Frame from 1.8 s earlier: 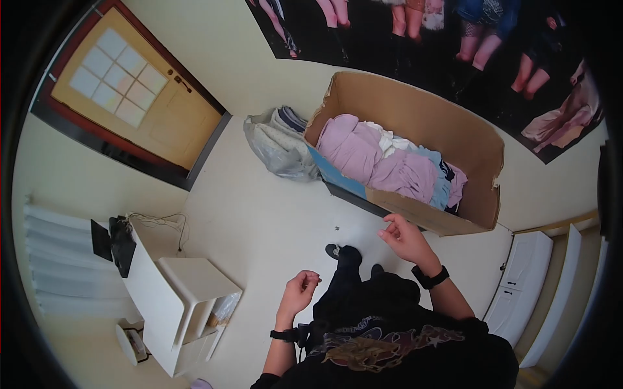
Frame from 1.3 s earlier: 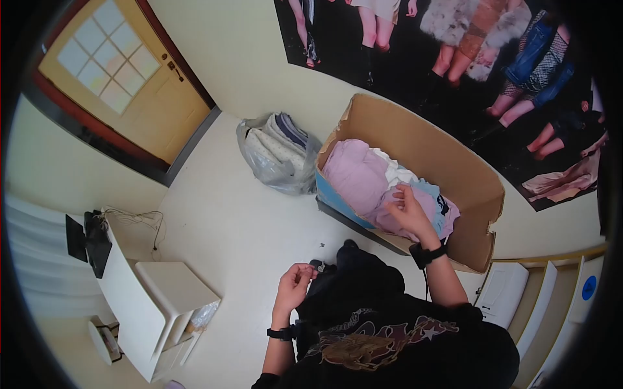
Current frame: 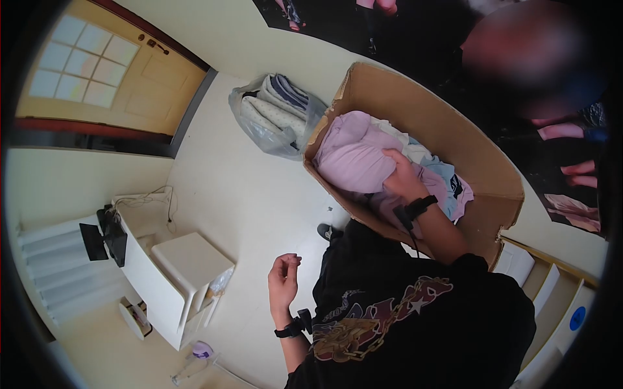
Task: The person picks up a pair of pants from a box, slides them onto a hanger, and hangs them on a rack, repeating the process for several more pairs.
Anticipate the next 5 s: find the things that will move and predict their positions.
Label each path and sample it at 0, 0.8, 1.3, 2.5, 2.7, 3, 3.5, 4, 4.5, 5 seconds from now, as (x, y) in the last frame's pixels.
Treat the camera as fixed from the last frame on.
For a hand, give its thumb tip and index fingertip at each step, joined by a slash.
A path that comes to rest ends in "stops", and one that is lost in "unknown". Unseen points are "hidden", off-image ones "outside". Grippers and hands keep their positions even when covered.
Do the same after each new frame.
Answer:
lilac pants: (356, 159) (238, 272) (238, 317) outside outside outside outside outside outside outside
left hand: (293, 259)/(294, 257) (317, 262)/(282, 236) (307, 373)/(283, 361) outside outside outside outside outside outside outside
right hand: (382, 157)/(371, 147) (303, 333)/(233, 324) outside outside outside outside outside outside outside outside

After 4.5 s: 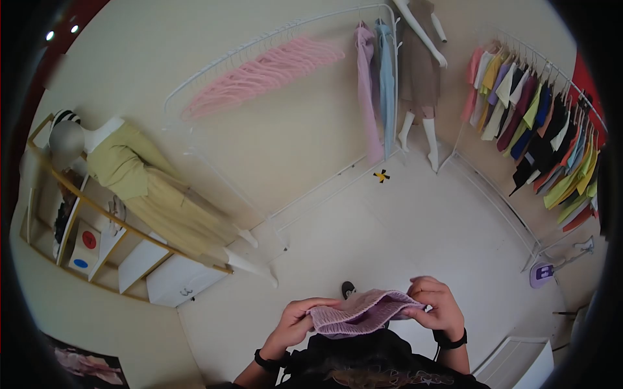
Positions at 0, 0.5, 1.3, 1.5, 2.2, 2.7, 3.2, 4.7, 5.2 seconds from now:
lilac pants: (362, 313) (364, 205) (353, 101) (339, 94) (311, 103) (326, 96) (356, 88) (352, 108) (345, 106)
pink plastic hanger: hidden (320, 51) (320, 51) (320, 51) (312, 39) (366, 59) (403, 66) (352, 121) (347, 107)
left hand: (320, 317)/(336, 301) (340, 225)/(350, 174) (337, 120)/(335, 116) (327, 108)/(321, 107) (309, 113)/(309, 109) (316, 102)/(315, 98) (339, 91)/(339, 88) (341, 100)/(343, 96) (329, 106)/(322, 104)
right hand: (402, 315)/(409, 306) (396, 209)/(413, 208) (372, 90)/(380, 87) (356, 84)/(359, 81) (326, 41)/(325, 43) (382, 73)/(381, 75) (403, 76)/(392, 85) (373, 101)/(370, 120) (370, 95)/(371, 111)

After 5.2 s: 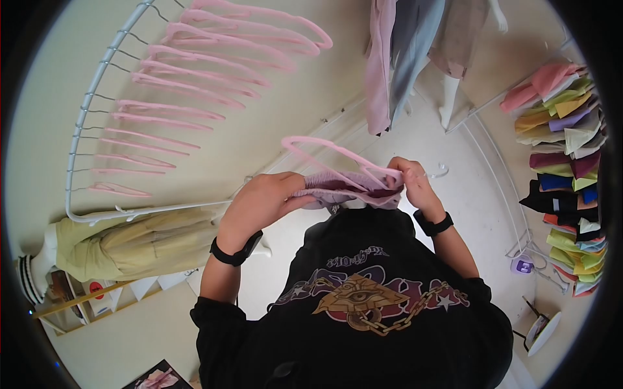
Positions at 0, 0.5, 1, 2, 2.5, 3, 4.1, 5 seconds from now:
lilac pants: (346, 193) (325, 188) (332, 182) (345, 177) (359, 190) (415, 137) outside outside
pink plastic hanger: (349, 165) (333, 188) (331, 184) (361, 165) (366, 176) (472, 126) hidden outside
lilac pants on a pink hanger: (379, 66) (379, 66) (379, 66) (379, 66) (379, 66) (379, 66) (379, 66) outside
left hand: (310, 202)/(295, 193) (283, 199)/(272, 190) (309, 193)/(292, 184) (312, 179)/(312, 168) (297, 174)/(295, 153) (333, 196)/(336, 183) (325, 156)/(322, 152) (326, 160)/(323, 156)
right hand: (403, 168)/(395, 181) (384, 174)/(391, 187) (345, 173)/(363, 178) (365, 176)/(377, 161) (432, 207)/(431, 202) (493, 218)/(491, 222) outside outside

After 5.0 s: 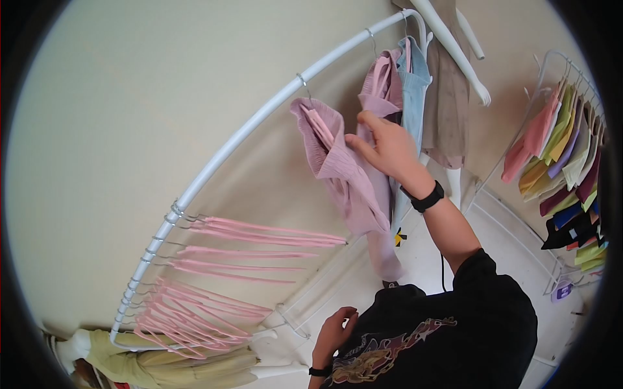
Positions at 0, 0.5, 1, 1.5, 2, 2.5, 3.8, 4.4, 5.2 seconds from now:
lilac pants: (349, 185) (349, 185) (349, 185) (363, 177) (377, 154) stops
pink plastic hanger: (317, 123) (317, 123) (317, 123) (328, 116) hidden hidden hidden hidden hidden
lilac pants on a pink hanger: (381, 102) (397, 139) (398, 164) (398, 164) (398, 164) hidden hidden hidden hidden
left hand: (356, 316)/(353, 311) (353, 323)/(350, 318) (361, 323)/(359, 317) (360, 327)/(358, 323) (347, 337)/(346, 334) outside outside unknown
right hand: (350, 139)/(361, 122) (434, 128)/(431, 112) (338, 242)/(333, 198) (384, 186)/(369, 170) (403, 189)/(394, 184) (328, 380)/(324, 382) outside unknown

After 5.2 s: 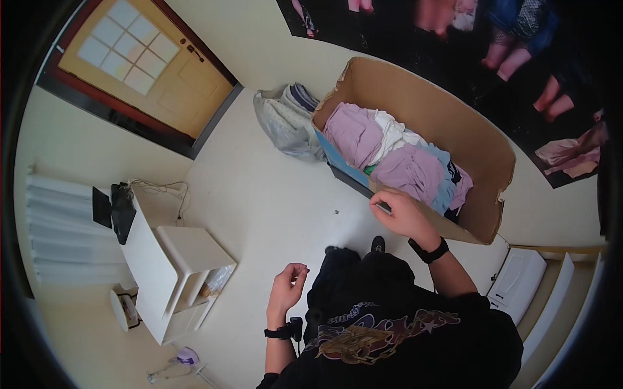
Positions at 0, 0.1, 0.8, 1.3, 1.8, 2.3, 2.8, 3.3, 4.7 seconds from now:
lilac pants: (351, 134) (351, 134) (351, 134) (350, 125) (360, 92) (267, 204) (212, 355) (209, 371) outside
left hand: (305, 270)/(304, 268) (298, 256)/(297, 254) (289, 193)/(290, 192) (279, 180)/(279, 180) (288, 140)/(291, 140) (300, 167)/(316, 164) unknown
right hand: (375, 210)/(375, 206) (367, 194)/(368, 190) (353, 151)/(361, 147) (340, 134)/(347, 140) (385, 117)/(387, 101) (176, 363)/(158, 338) (144, 384)/(139, 388) (160, 361)/(175, 367) outside

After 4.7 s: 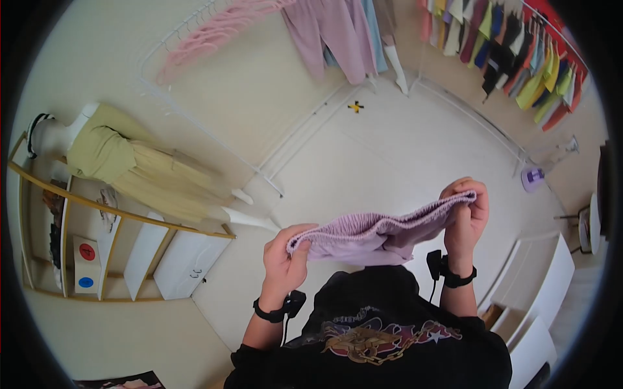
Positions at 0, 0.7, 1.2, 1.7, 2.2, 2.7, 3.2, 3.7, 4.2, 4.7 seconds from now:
lilac pants: (380, 236) (321, 56) (283, 39) (272, 25) (258, 33) (268, 32) (281, 25) (283, 17) (280, 31) (281, 28)
pink plastic hanger: hidden outside outside outside outside outside outside (336, 3) (307, 48) (290, 35)
left hand: (310, 238)/(308, 224) (302, 97)/(303, 94) (273, 54)/(259, 60) (279, 37)/(271, 38) (268, 40)/(260, 43) (268, 44)/(258, 46) (264, 39)/(264, 37) (270, 33)/(270, 29) (269, 38)/(267, 34) (271, 39)/(268, 36)
right hand: (458, 200)/(459, 190) (372, 37)/(364, 26) (318, 43)/(306, 42) outside outside outside (349, 6)/(348, 9) (329, 5)/(320, 17) (301, 41)/(301, 39) (307, 25)/(310, 37)

